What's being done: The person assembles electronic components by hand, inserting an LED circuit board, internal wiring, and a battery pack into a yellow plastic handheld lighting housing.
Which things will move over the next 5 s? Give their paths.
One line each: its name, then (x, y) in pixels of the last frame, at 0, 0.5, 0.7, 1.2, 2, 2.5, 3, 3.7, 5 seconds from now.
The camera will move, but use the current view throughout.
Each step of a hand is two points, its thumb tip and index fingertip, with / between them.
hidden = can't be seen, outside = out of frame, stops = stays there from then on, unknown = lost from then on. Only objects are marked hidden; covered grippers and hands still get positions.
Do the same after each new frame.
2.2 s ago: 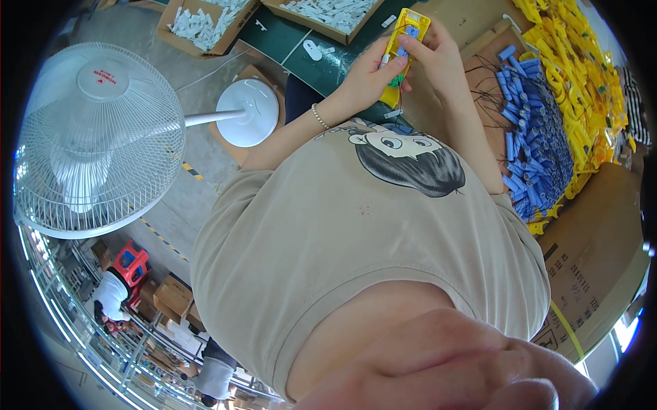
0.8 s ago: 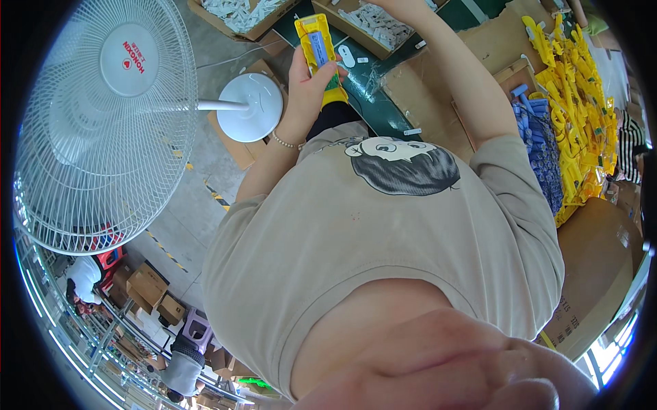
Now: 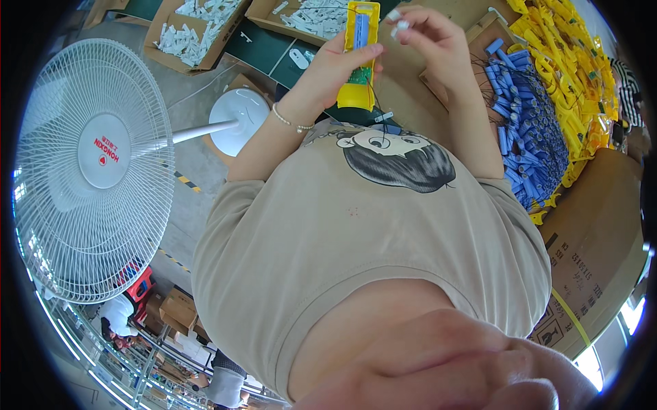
yellow flashlight housing: (359, 54) (375, 62) (370, 69) (396, 5) outside hidden hidden hidden hidden
yellow flashlight housing: hidden hidden hidden hidden (539, 16) (463, 53) outside (406, 35) (418, 86)
small white plastic clip: (394, 15) (389, 29) hidden hidden hidden hidden hidden hidden hidden
left hand: (379, 49)/(379, 43) (386, 74)/(379, 57) (382, 79)/(385, 66) (357, 96)/(360, 68) (347, 82)/(351, 72) (454, 15)/(487, 50) outside (402, 19)/(419, 23) (423, 65)/(429, 30)
right hand: (401, 29)/(401, 28) (399, 30)/(402, 30) (391, 36)/(390, 30) outside (546, 29)/(561, 32) (518, 63)/(467, 12) (428, 81)/(440, 38) (480, 46)/(460, 50) (459, 59)/(434, 36)

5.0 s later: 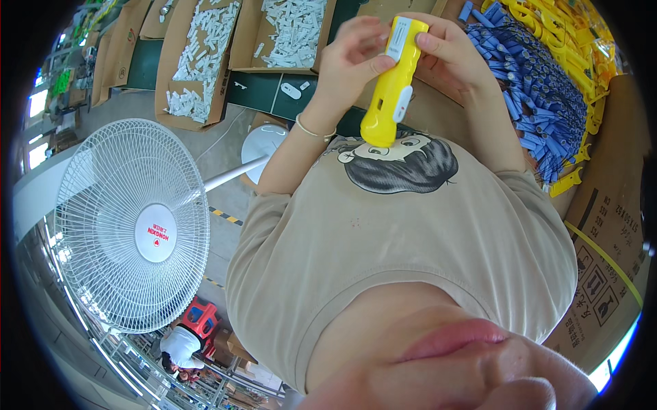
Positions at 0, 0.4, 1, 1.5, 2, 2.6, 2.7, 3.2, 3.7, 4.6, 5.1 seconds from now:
yellow flashlight housing: (394, 80) (393, 37) (380, 31) (370, 33) (366, 51) (364, 42) (368, 41) (360, 41) (354, 58) (296, 94) (287, 107)
blue battery with wires: hidden hidden hidden hidden hidden (388, 31) (387, 32) (373, 38) (354, 44) (291, 85) (276, 97)
left hand: (391, 59)/(382, 23) (402, 68)/(386, 21) (384, 53)/(376, 25) (376, 51)/(368, 28) (368, 59)/(371, 41) (376, 62)/(360, 33) (378, 63)/(358, 32) (378, 62)/(351, 31) (365, 68)/(352, 42) (302, 102)/(289, 83) (285, 100)/(285, 88)
right hand: (418, 39)/(392, 26) (407, 23)/(400, 13) (392, 47)/(392, 48) (392, 64)/(392, 62) outside (388, 41)/(387, 24) (385, 40)/(391, 20) (374, 48)/(375, 33) (351, 48)/(348, 42) (292, 88)/(293, 78) (302, 9)/(297, 12)

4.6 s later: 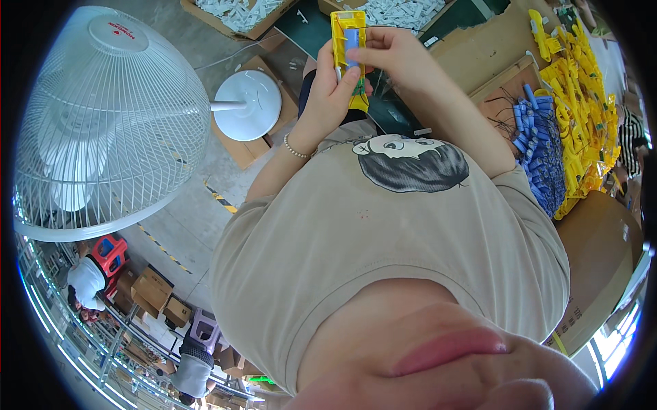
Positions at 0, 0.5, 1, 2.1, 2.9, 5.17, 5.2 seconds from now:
yellow flashlight housing: (350, 57) (330, 64) (345, 50) (412, 62) hidden hidden hidden
blue battery with wires: (352, 46) (326, 47) (343, 33) (421, 47) hidden hidden hidden
left hand: (355, 69)/(349, 43) (336, 56)/(337, 45) (349, 48)/(345, 33) (402, 61)/(408, 45) (373, 99)/(383, 90) (438, 8)/outside (435, 7)/outside
right hand: (355, 49)/(353, 41) outside outside (443, 15)/(441, 19) (525, 21)/(536, 20) (437, 106)/(428, 92) (452, 105)/(444, 92)

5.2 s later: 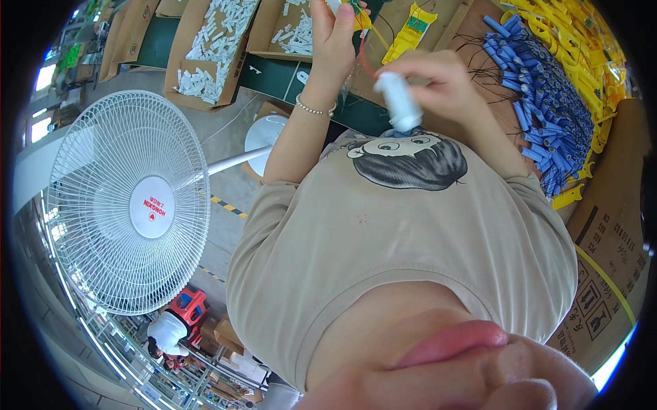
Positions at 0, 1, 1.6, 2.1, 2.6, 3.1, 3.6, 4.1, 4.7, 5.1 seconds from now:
yellow flashlight housing: (357, 14) (409, 56) (403, 96) (397, 35) (392, 37) (386, 47) (389, 55) (397, 56) (399, 56) (394, 64)
blue battery with wires: hidden hidden hidden hidden hidden hidden (489, 50) (417, 49) (411, 55) (398, 58)
left hand: (340, 1)/outside (398, 56)/(382, 18) (417, 69)/(418, 28) (401, 69)/(387, 21) (396, 54)/(389, 28) (389, 53)/(392, 41) (393, 69)/(399, 50) (408, 75)/(405, 47) (407, 80)/(404, 43) (400, 81)/(401, 52)
right hand: (401, 81)/(387, 72) (424, 41)/(416, 21) (431, 62)/(402, 34) (413, 40)/(410, 34) (392, 70)/(400, 66) (484, 55)/(486, 50) (491, 57)/(496, 47) (421, 47)/(427, 33) (417, 54)/(419, 40) (407, 54)/(408, 36)

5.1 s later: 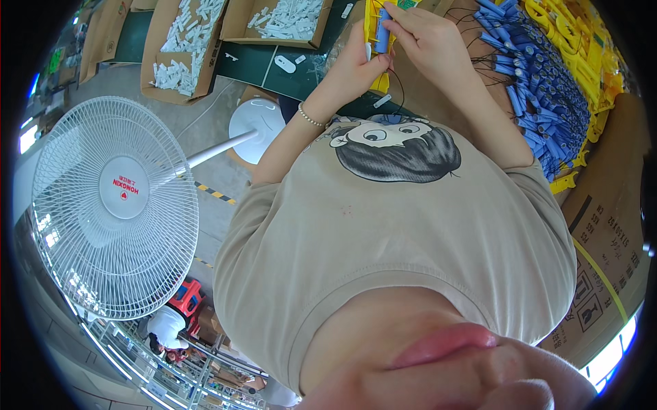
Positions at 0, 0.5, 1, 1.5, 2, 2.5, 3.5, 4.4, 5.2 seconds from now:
yellow flashlight housing: (379, 39) (372, 41) (329, 46) (291, 81) (267, 70) (265, 92) (286, 33) (342, 42) hidden
blue battery with wires: (383, 31) (374, 35) (327, 32) (283, 72) (256, 60) (254, 83) (277, 30) (345, 31) hidden
small white plastic clip: hidden hidden hidden hidden hidden hidden (322, 9) (338, 2) hidden
left hand: (387, 57)/(386, 27) (384, 59)/(383, 34) (332, 45)/(334, 31) (285, 72)/(291, 62) (256, 59)/(266, 53) (258, 79)/(265, 74) (310, 20)/(286, 8) (356, 42)/(344, 23) (290, 56)/(289, 39)
right hand: (392, 27)/(393, 8) (378, 7)/(370, 3) outside outside outside (299, 21)/(292, 16) (337, 9)/outside (351, 2)/(364, 8) outside

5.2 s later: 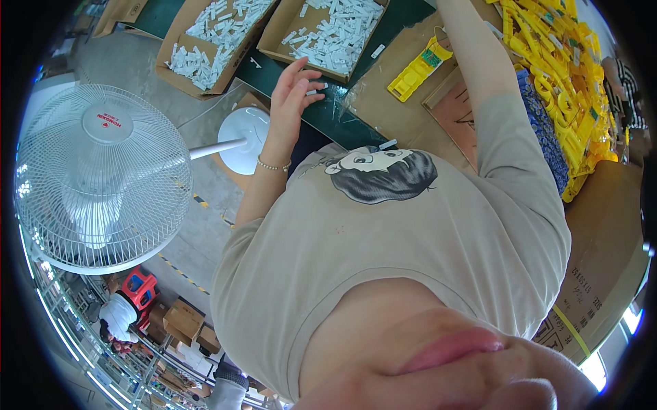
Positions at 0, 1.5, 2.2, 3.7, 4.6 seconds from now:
yellow flashlight housing: (419, 70) (348, 46) (321, 41) (401, 70) (398, 85)
left hand: (306, 80)/(308, 62) (325, 42)/(350, 23) (311, 39)/(317, 19) (395, 86)/(405, 76) (390, 84)/(411, 80)
right hand: outside (380, 103)/(369, 71) (421, 90)/(422, 73) (453, 55)/(449, 55) (462, 65)/(457, 45)

